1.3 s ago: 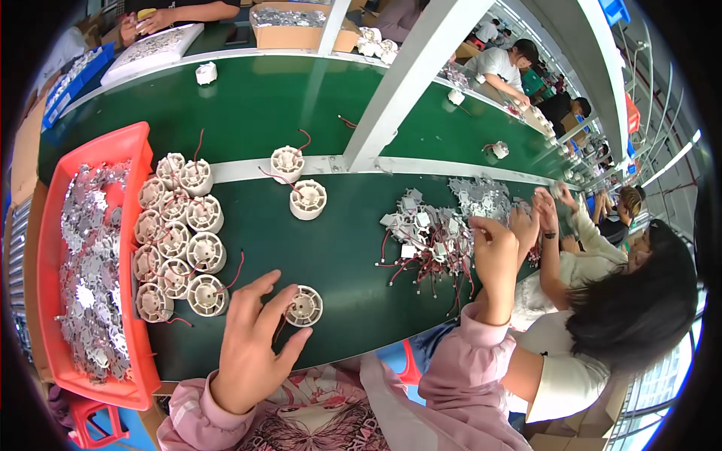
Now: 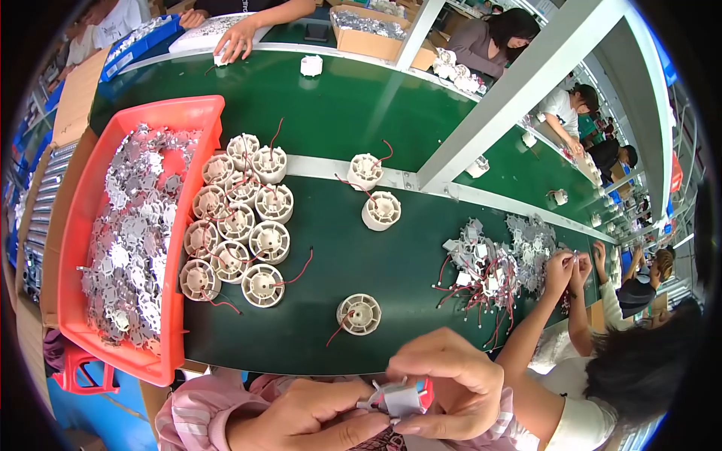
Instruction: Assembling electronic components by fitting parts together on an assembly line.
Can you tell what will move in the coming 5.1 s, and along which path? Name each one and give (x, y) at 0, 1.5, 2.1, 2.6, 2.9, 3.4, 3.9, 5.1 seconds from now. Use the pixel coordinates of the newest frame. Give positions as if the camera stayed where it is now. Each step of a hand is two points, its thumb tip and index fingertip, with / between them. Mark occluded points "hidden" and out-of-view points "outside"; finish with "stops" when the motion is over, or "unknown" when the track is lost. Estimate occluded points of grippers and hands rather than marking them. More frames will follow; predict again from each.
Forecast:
round white plastic housing with wire: (359, 315) (359, 315) (363, 321) (365, 324) (366, 327) (371, 323) hidden (383, 341)
silver plate module with battery and wires: (397, 400) (381, 328) (373, 323) (373, 327) (376, 328) (379, 323) hidden (395, 337)
left hand: (374, 420)/(386, 410) (325, 337)/(331, 328) (367, 349)/(359, 299) (371, 350)/(364, 304) (374, 350)/(365, 307) (382, 343)/(370, 302) (391, 344)/(381, 311) (376, 341)/(381, 348)
right hand: (391, 427)/(390, 367) (387, 349)/(373, 315) (381, 342)/(369, 308) (379, 345)/(372, 314) (384, 344)/(374, 314) (397, 328)/(384, 299) (394, 314)/(388, 294) (396, 336)/(372, 292)

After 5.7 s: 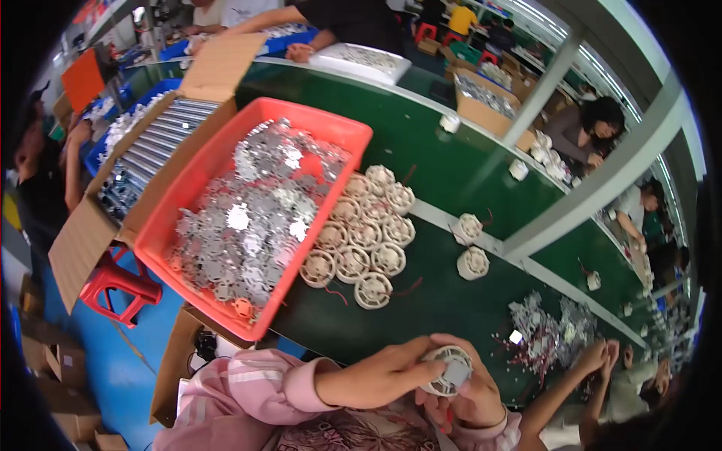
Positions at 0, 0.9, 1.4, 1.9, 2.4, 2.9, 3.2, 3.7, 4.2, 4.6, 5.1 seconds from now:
round white plastic housing with wire: (447, 370) (415, 417) (408, 450) (405, 440) (428, 413) (433, 429) (448, 388) (453, 331) (439, 329) (427, 364) (431, 382)
silver plate module with battery and wires: (455, 372) (421, 430) outside outside (461, 419) (458, 427) (462, 390) (454, 331) (442, 329) (431, 364) (440, 380)
left hand: (444, 366)/(448, 362) (435, 389)/(439, 370) (405, 438)/(437, 384) (428, 417)/(444, 370) (430, 389)/(432, 363) (407, 315)/(417, 367) (446, 317)/(432, 312) (451, 327)/(444, 337) (445, 321)/(447, 335) (443, 338)/(444, 344) (438, 342)/(453, 349)
right hand: (467, 383)/(435, 342) (472, 390)/(421, 360) (462, 422)/(431, 368) (447, 408)/(417, 380) (418, 414)/(441, 347) (426, 436)/(440, 375) (427, 407)/(455, 352) (435, 371)/(457, 292) (469, 349)/(448, 292) (468, 359)/(433, 308) (469, 366)/(419, 327)

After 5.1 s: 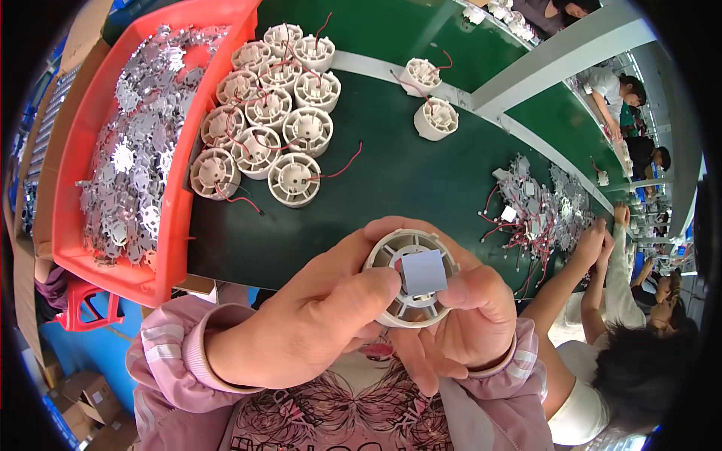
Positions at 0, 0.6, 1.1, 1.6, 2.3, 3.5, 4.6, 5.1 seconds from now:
round white plastic housing with wire: (411, 278) (414, 263) (437, 25) (536, 97) stops
round white plastic housing with wire: (435, 120) (435, 120) (435, 120) (435, 120) (435, 120) (428, 125) (459, 200) (459, 200)
silver plate module with battery and wires: (422, 274) (448, 257) (436, 40) (439, 53) (439, 53) (439, 53) hidden hidden
left hand: (392, 261)/(425, 258) (398, 220)/(410, 231) (360, 198)/(368, 160) (369, 209)/(378, 164) (547, 206)/(555, 193) (418, 112)/(446, 117) (488, 146)/(496, 124) (484, 286)/(508, 258)
right hand: (457, 288)/(363, 226) (401, 311)/(413, 199) (427, 33)/(441, 7) (386, 106)/(391, 77) (447, 283)/(453, 252) (411, 317)/(412, 299) (508, 192)/(515, 184) (475, 182)/(477, 180)

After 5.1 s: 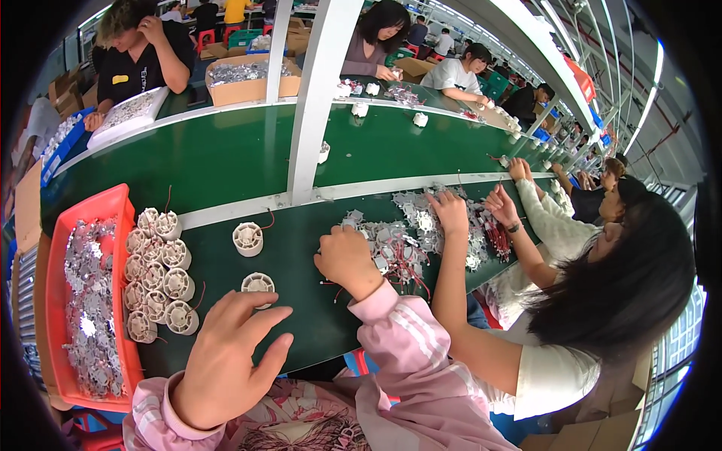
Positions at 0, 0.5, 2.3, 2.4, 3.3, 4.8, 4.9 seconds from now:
round white plastic housing with wire: (257, 289) (257, 289) (263, 326) (262, 327) (260, 329) (255, 340) (250, 349)
silver plate module with battery and wires: hidden (319, 258) (229, 308) (230, 308) (235, 319) (232, 330) (229, 335)
left hand: (278, 339)/(283, 314) (259, 357)/(265, 332) (283, 347)/(257, 301) (283, 352)/(257, 305) (282, 356)/(262, 314) (249, 360)/(246, 358) (242, 359)/(245, 370)
right hand: (325, 254)/(329, 251) (329, 261)/(322, 252) (287, 336)/(264, 309) (288, 339)/(265, 312) (289, 349)/(269, 322) (280, 371)/(266, 320) (277, 382)/(261, 328)

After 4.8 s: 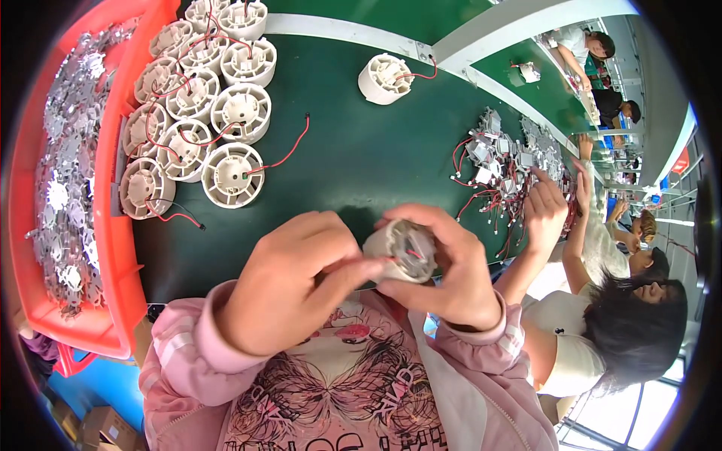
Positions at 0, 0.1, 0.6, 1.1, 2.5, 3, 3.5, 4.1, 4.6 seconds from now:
round white plastic housing with wire: (399, 253) (406, 275) (394, 306) (384, 283) (379, 281) (414, 197) (386, 24) (397, 23) (397, 23)
round white plastic housing with wire: (385, 79) (385, 79) (385, 79) (385, 79) (385, 79) (385, 79) (385, 79) (378, 147) (370, 214)
silver plate module with battery and wires: (415, 248) (431, 268) (419, 308) (397, 283) (407, 287) (439, 202) (389, 14) (403, 16) (403, 16)
left hand: (360, 274)/(350, 268) (385, 291)/(365, 298) (395, 276)/(397, 264) (425, 324)/(433, 288) (394, 294)/(386, 255) (342, 244)/(343, 214) (328, 218)/(337, 195) (328, 245)/(373, 179) (341, 220)/(367, 188)
right hand: (385, 289)/(392, 211) (390, 312)/(399, 228) (401, 358)/(419, 278) (498, 350)/(420, 199) (388, 338)/(391, 247) (429, 236)/(429, 149) outside (362, 234)/(340, 191) (352, 236)/(379, 177)

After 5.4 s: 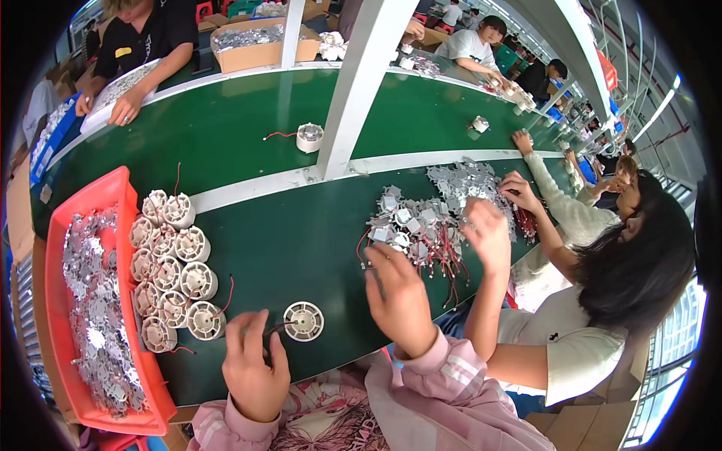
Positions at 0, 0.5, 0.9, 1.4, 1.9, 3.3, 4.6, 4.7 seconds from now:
silver plate module with battery and wires: hidden hidden (365, 228) (343, 244) (324, 268) (308, 352) (319, 331) (319, 330)
left hand: (269, 336)/(268, 319) (272, 335)/(274, 312) (276, 338)/(280, 316) (279, 342)/(281, 322) (279, 344)/(285, 321) (294, 360)/(299, 339) (322, 353)/(300, 308) (321, 353)/(301, 310)
right hand: (357, 283)/(364, 252) (372, 234)/(385, 222) (363, 243)/(369, 230) (360, 254)/(350, 233) (332, 275)/(322, 260) (315, 379)/(314, 338) (323, 343)/(307, 313) (325, 346)/(307, 316)

